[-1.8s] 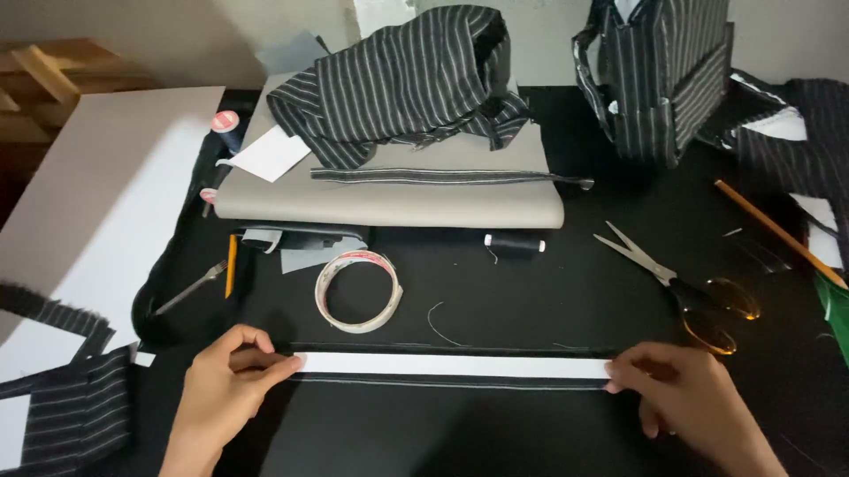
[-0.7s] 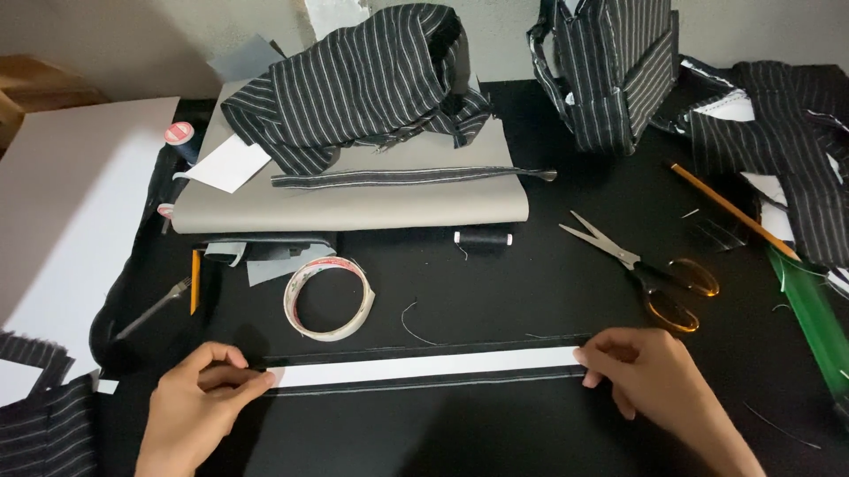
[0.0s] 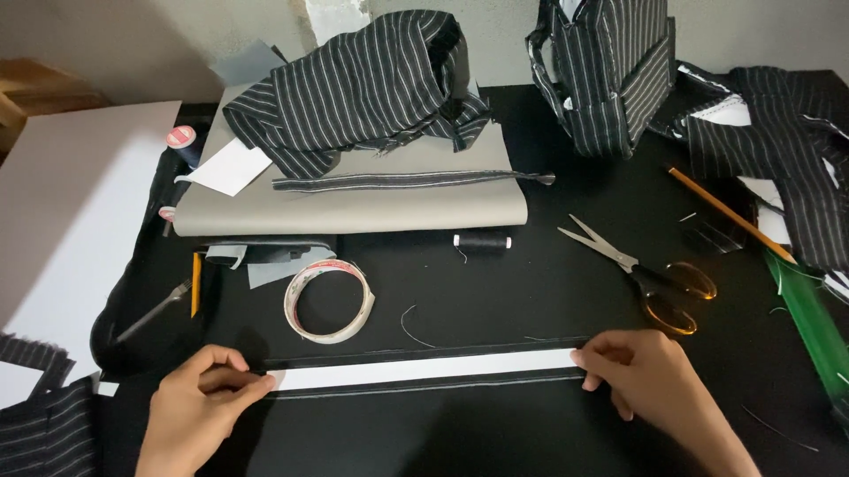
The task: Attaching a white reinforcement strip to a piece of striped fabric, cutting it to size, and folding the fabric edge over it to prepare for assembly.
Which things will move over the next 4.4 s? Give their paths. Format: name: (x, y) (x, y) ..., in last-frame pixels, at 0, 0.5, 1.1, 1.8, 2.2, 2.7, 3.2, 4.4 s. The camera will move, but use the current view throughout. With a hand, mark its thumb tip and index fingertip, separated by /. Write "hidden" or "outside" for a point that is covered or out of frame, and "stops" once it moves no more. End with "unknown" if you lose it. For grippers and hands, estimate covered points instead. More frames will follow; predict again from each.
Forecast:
left hand: (273, 383)/(247, 378) (273, 383)/(248, 379) (274, 383)/(249, 381) (268, 380)/(266, 379) (274, 374)/(263, 372) (462, 460)/(442, 376) (421, 472)/(391, 370) (332, 426)/(303, 377)
right hand: (580, 353)/(578, 374) (579, 356)/(578, 374) (573, 354)/(588, 382) (573, 353)/(590, 380) (574, 352)/(581, 376) (508, 426)/(501, 361) (507, 440)/(498, 371) (536, 425)/(527, 355)

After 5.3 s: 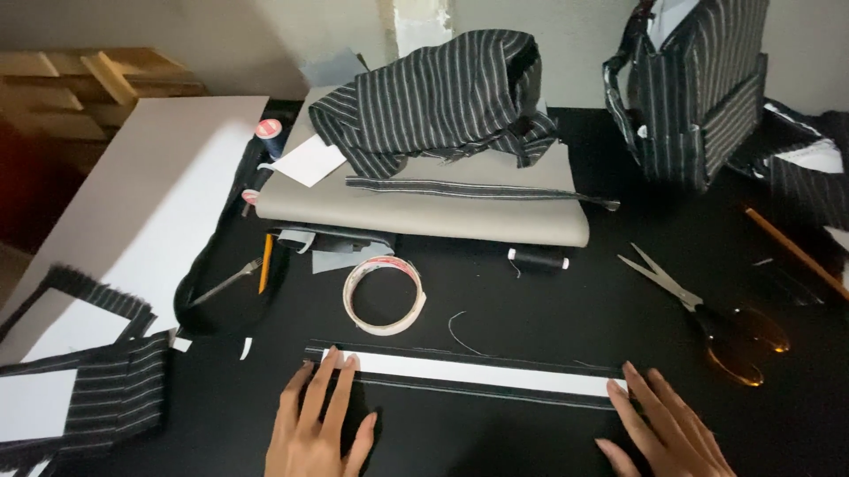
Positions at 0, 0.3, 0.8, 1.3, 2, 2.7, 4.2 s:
roll of double-sided tape: (383, 295) (383, 295) (383, 295) (383, 295) (383, 295) (375, 281) (487, 370)
amber-handled scissors: (696, 305) (696, 305) (696, 305) (696, 305) (696, 305) (702, 307) (593, 411)
left hand: (372, 414)/(354, 359) (366, 411)/(341, 358) (342, 400)/(324, 360) (341, 402)/(324, 361) (339, 375)/(328, 341) (373, 334)/(416, 282) (477, 399)/(493, 342)
right hand: (600, 450)/(607, 376) (599, 445)/(610, 374) (612, 441)/(613, 379) (610, 437)/(610, 382) (627, 411)/(629, 359) (719, 352)/(726, 315) (588, 445)/(593, 409)

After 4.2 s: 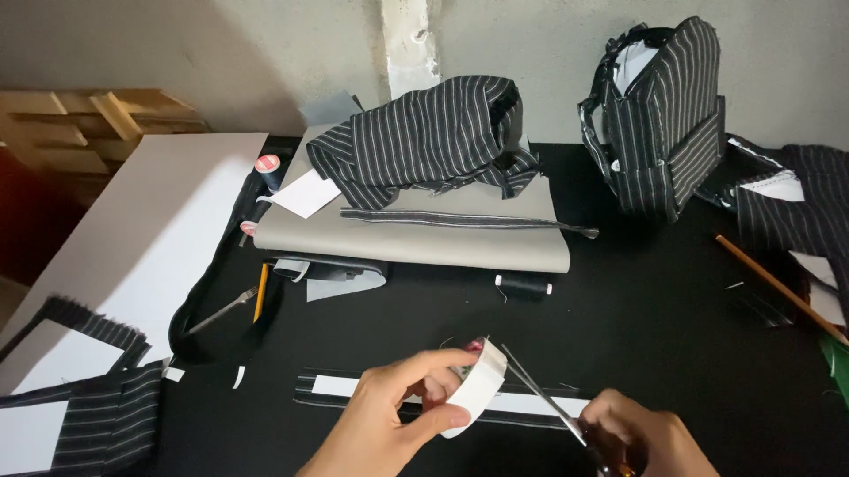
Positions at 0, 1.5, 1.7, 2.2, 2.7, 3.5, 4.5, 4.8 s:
roll of double-sided tape: (472, 386) (478, 387) (475, 380) (408, 305) stops
amber-handled scissors: (578, 429) (563, 443) (562, 440) (592, 403) (549, 430) (688, 335) stops
small piece of white tape: hidden hidden hidden (530, 345) (512, 347) (474, 353) (552, 423) (546, 370)
left hand: (463, 414)/(478, 359) (473, 421)/(485, 380) (472, 417)/(485, 375) (393, 347)/(424, 324) (472, 397)/(469, 395) (395, 342)/(468, 358) (423, 425)/(447, 395) (317, 415)/(302, 386)
right hand: (576, 464)/(579, 427) (566, 475)/(578, 460) (566, 467)/(576, 460) (571, 438)/(595, 406) (556, 439)/(577, 416) (709, 377)/(732, 341) (574, 445)/(559, 440) (557, 445)/(549, 372)

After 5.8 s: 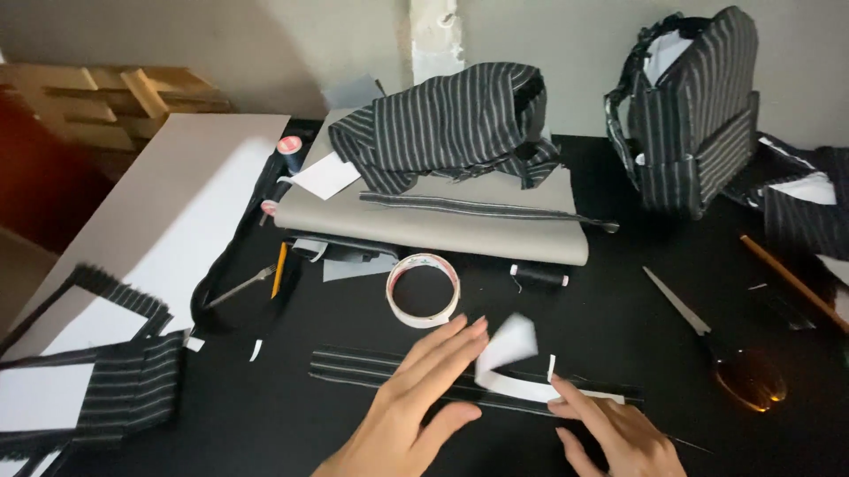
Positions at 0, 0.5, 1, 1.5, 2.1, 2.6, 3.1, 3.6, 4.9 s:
long white reinforcement strip: (491, 378) (523, 392) (524, 402) (520, 410) (518, 410) (513, 410) (499, 407) (510, 415) (557, 388)
small piece of white tape: (550, 367) (580, 371) (553, 402) (557, 410) hidden hidden hidden hidden hidden
left hand: (477, 407)/(485, 334) (535, 407)/(546, 363) (539, 416)/(545, 390) (541, 423)/(548, 403) (536, 426)/(551, 405) (542, 415)/(547, 411) (533, 409)/(536, 396) (545, 422)/(545, 396) (556, 418)/(543, 427)
right hand: (566, 433)/(555, 376) (584, 415)/(581, 389) (564, 414)/(547, 415) (559, 420)/(548, 421) (560, 424)/(551, 429) (556, 429)/(551, 440) (570, 409)/(568, 423) (554, 425)/(568, 391) (552, 431)/(569, 355)

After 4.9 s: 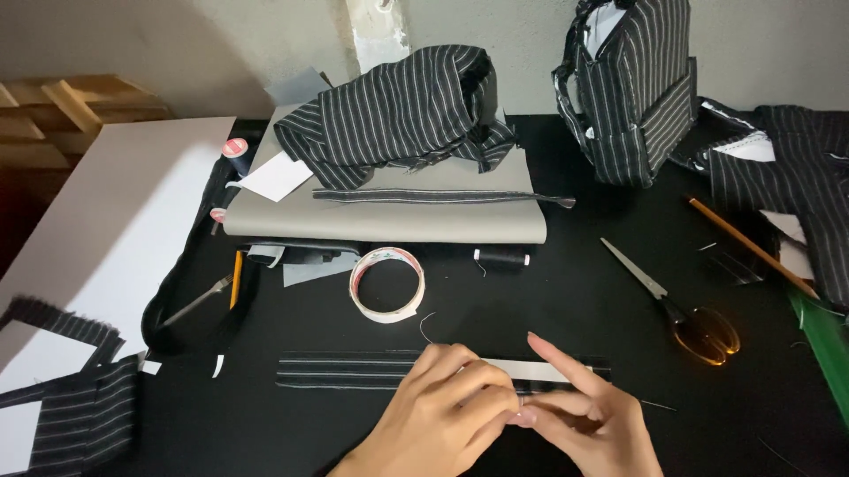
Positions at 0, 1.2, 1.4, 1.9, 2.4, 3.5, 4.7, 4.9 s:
long white reinforcement strip: (517, 370) (467, 400) (467, 399) (472, 401) (497, 363) (485, 360) (479, 360) (474, 361)
left hand: (515, 401)/(503, 411) (500, 402)/(498, 346) (499, 400)/(498, 346) (501, 407)/(504, 350) (509, 392)/(501, 396) (506, 400)/(506, 406) (507, 406)/(503, 411) (509, 410)/(506, 416)
right hand: (518, 412)/(531, 335) (529, 394)/(539, 333) (532, 401)/(540, 328) (530, 406)/(543, 330) (521, 401)/(537, 333) (525, 405)/(540, 329) (519, 410)/(543, 328) (520, 414)/(544, 332)

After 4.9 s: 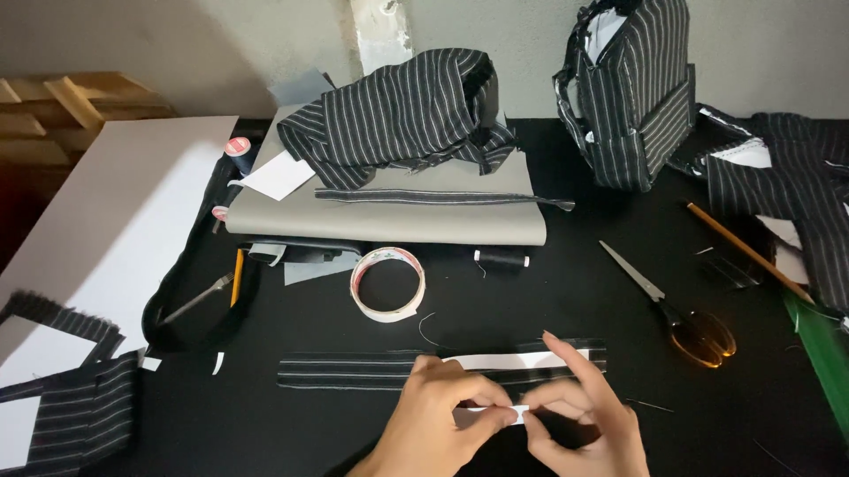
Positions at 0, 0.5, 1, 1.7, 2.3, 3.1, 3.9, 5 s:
long white reinforcement strip: (478, 362) (475, 362) (475, 361) (473, 361) (471, 361) (498, 358) (484, 358) (433, 361)
left hand: (512, 411)/(509, 416) (517, 414)/(512, 418) (507, 407)/(506, 415) (510, 412)/(509, 420) (508, 410)/(507, 420) (516, 415)/(504, 424) (524, 426)/(510, 408) (394, 377)/(399, 360)
right hand: (523, 415)/(547, 333) (519, 433)/(549, 345) (528, 414)/(540, 331) (525, 415)/(538, 332) (526, 411)/(545, 324) (526, 417)/(540, 330) (523, 412)/(517, 363) (538, 391)/(532, 344)

